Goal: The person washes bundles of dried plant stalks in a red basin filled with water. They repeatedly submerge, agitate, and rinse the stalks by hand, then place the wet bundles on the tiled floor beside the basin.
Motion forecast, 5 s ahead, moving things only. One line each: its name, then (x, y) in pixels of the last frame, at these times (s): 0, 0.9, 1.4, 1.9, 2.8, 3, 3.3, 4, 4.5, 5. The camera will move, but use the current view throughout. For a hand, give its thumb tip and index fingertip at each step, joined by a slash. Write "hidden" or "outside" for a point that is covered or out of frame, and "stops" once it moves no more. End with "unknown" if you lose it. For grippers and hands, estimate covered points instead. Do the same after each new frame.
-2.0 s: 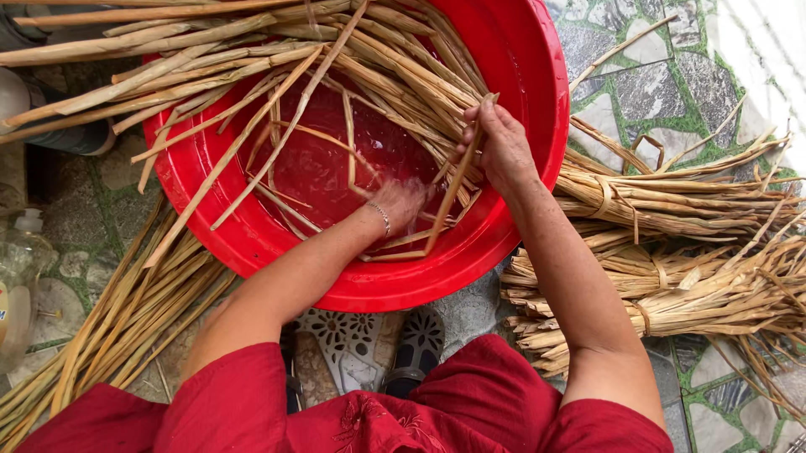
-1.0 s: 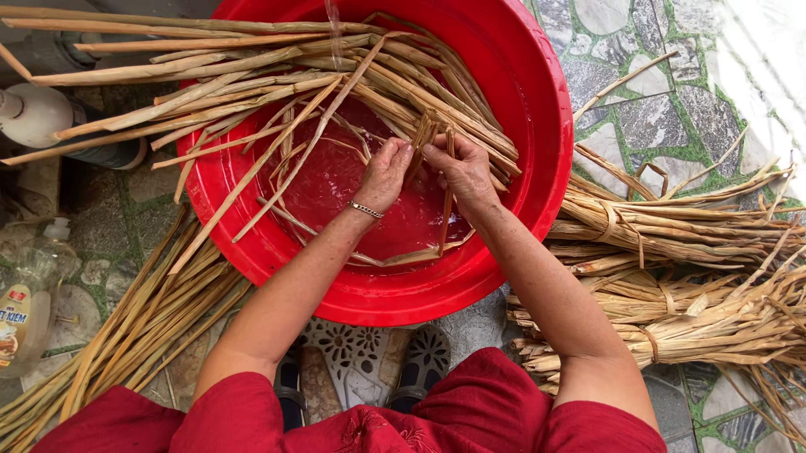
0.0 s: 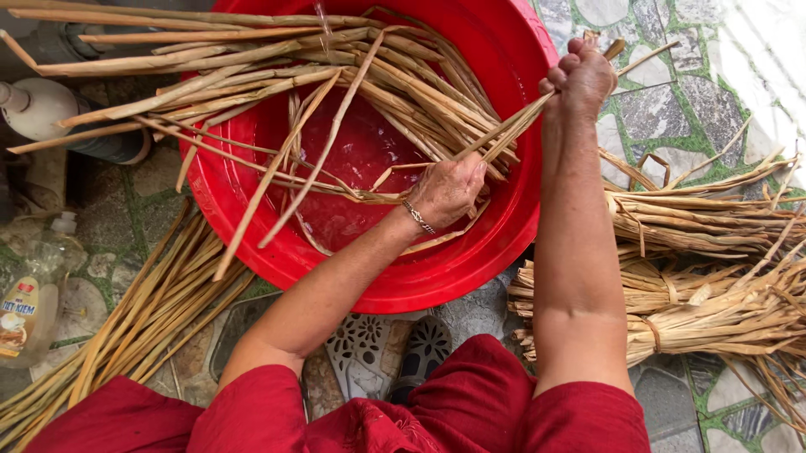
bunch of wet dried plant stalks: (485, 145) (472, 199) (470, 227) (467, 223) (445, 203) (441, 199) (478, 136) (497, 193) (522, 206) (481, 179)
left hand: (482, 157)/(474, 168) (343, 231)/(341, 222) (464, 219)/(463, 212) (406, 157)/(416, 162) (443, 136)/(447, 157) (453, 131)/(454, 146) (474, 140)/(466, 150) (460, 230)/(449, 237) (421, 272)/(413, 272) (343, 182)/(351, 172)
right hand: (580, 41)/(567, 41) (633, 93)/(617, 102) (504, 111)/(507, 125) (469, 127)/(462, 128) (466, 100)/(448, 109) (480, 78)/(466, 88) (522, 39)/(513, 49) (649, 77)/(644, 70) (723, 118)/(724, 116) (628, 47)/(611, 54)

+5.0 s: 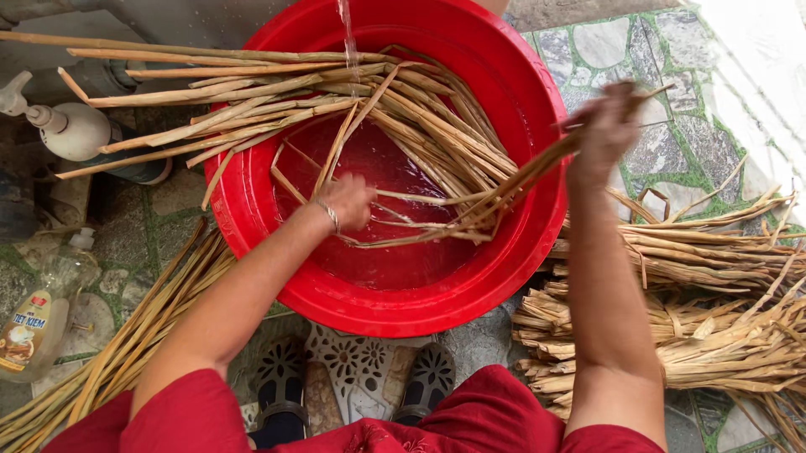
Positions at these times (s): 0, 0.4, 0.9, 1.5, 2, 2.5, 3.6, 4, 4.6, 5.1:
bunch of wet dried plant stalks: (485, 208) (431, 265) (440, 275) (445, 272) (454, 253) (441, 233) (500, 218) (475, 190) (450, 258) (430, 225)
left hand: (355, 210)/(362, 200) (375, 149)/(359, 145) (290, 122)/(299, 115) (397, 191)/(391, 179) (412, 175)/(416, 181) (450, 136)/(449, 134) (434, 269)/(424, 270) (340, 243)/(345, 240) (401, 159)/(393, 156) (402, 194)/(404, 194)
right hand: (618, 90)/(603, 95) (387, 212)/(389, 205) (441, 215)/(442, 220) (439, 217)/(444, 212) (442, 159)/(435, 168) (463, 106)/(454, 110) (677, 126)/(661, 116) (663, 98)/(649, 100) (408, 180)/(410, 167) (470, 114)/(459, 124)

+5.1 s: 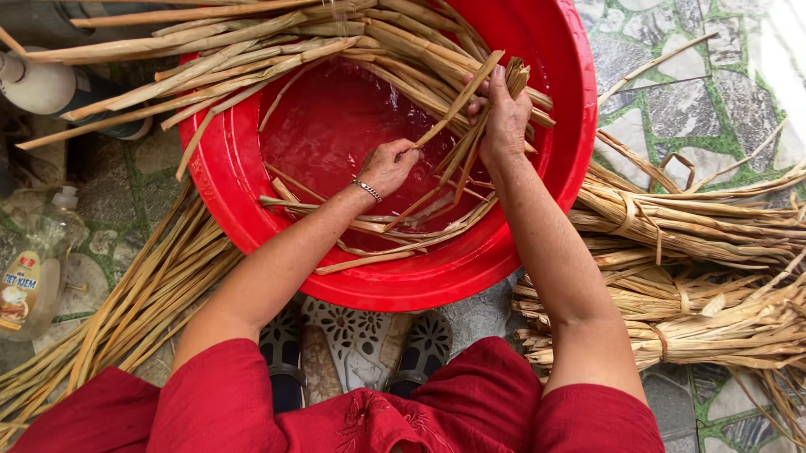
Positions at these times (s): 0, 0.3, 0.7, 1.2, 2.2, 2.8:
bunch of wet dried plant stalks: (447, 189) (465, 183) (472, 189) (500, 138) (478, 182) (415, 142)
left hand: (417, 155)/(419, 155) (438, 140)/(446, 123) (459, 113)/(461, 134) (472, 155)/(464, 171) (396, 217)/(404, 135) (316, 146)/(324, 140)
right hand: (498, 65)/(485, 77) (468, 80)/(471, 83) (471, 75)/(464, 83) (612, 14)/(611, 16) (528, 75)/(521, 81) (540, 66)/(532, 75)

